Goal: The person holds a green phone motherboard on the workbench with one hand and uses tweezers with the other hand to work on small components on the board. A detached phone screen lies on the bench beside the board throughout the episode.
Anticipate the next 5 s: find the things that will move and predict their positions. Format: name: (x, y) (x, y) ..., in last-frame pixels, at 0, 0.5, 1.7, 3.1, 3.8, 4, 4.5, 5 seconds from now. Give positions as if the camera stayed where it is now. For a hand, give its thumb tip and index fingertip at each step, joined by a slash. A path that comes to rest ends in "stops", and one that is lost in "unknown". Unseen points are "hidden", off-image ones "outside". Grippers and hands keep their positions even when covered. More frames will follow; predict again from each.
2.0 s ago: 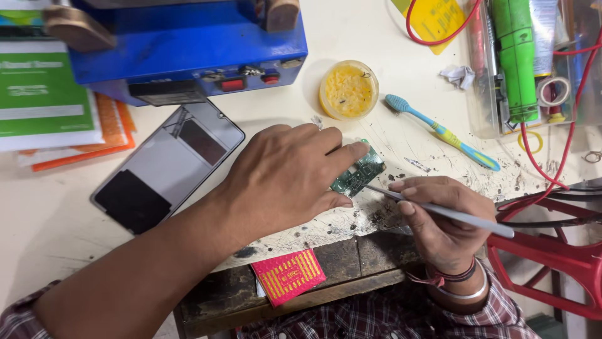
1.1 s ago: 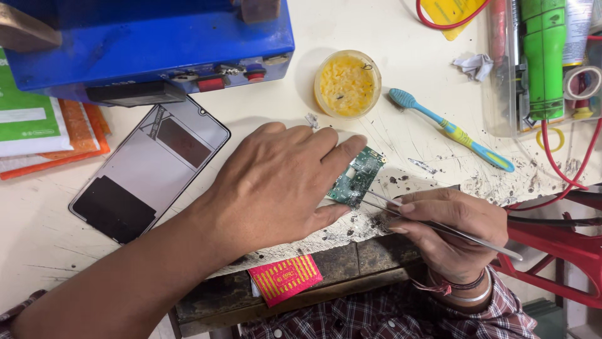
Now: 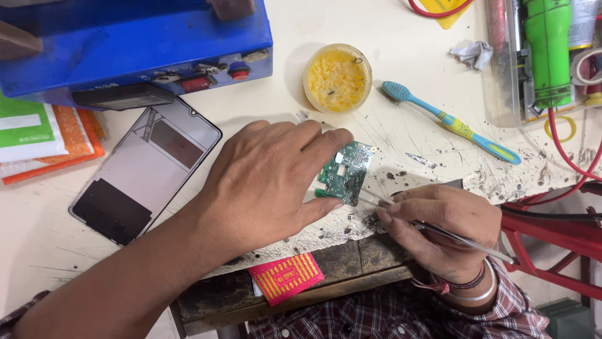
metal tweezers: (435, 229) (434, 229) (429, 221) (430, 222) (423, 200) (425, 198) (425, 198) (427, 202)
left hand: (333, 210)/(339, 136) (334, 210)/(338, 137) (336, 208)/(340, 135) (334, 212)/(340, 138) (332, 213)/(348, 134) (337, 216)/(356, 138) (346, 216)/(352, 143) (345, 216)/(350, 149)
right hand: (385, 213)/(399, 206) (382, 213)/(396, 205) (383, 209)/(393, 204) (385, 211)/(394, 208) (384, 198)/(389, 198) (384, 199)/(388, 198) (384, 199)/(388, 198) (387, 203)/(390, 202)

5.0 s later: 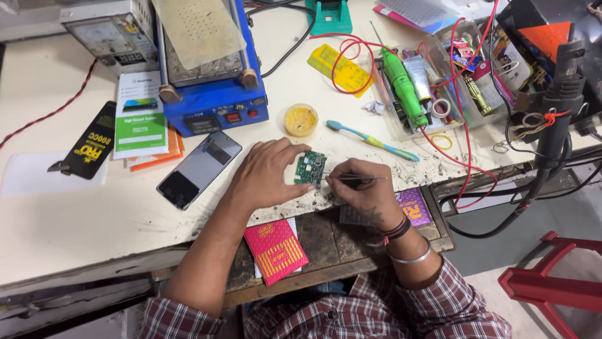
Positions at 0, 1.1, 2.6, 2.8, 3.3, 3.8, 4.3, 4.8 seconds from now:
metal tweezers: (355, 178) (359, 177) (372, 184) stops
left hand: (309, 191)/(307, 150) (311, 193)/(309, 151) (318, 201)/(311, 159) stops
right hand: (332, 181)/(334, 180) (340, 185)/(338, 180) (346, 191)/(352, 188) stops

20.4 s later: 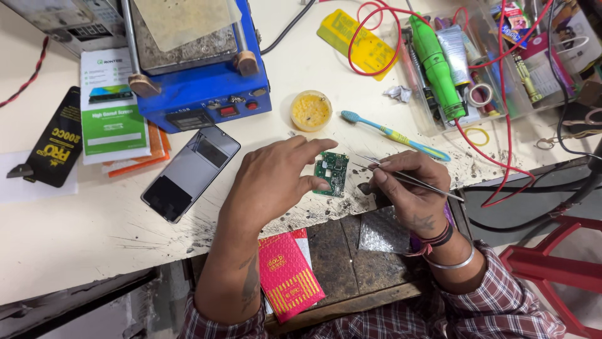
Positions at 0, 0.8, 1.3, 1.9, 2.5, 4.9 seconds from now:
left hand: (329, 186)/(334, 142) (292, 312)/(285, 326) (291, 314)/(286, 331) (285, 302)/(279, 316) (301, 331)/(301, 338) (340, 160)/(320, 158)

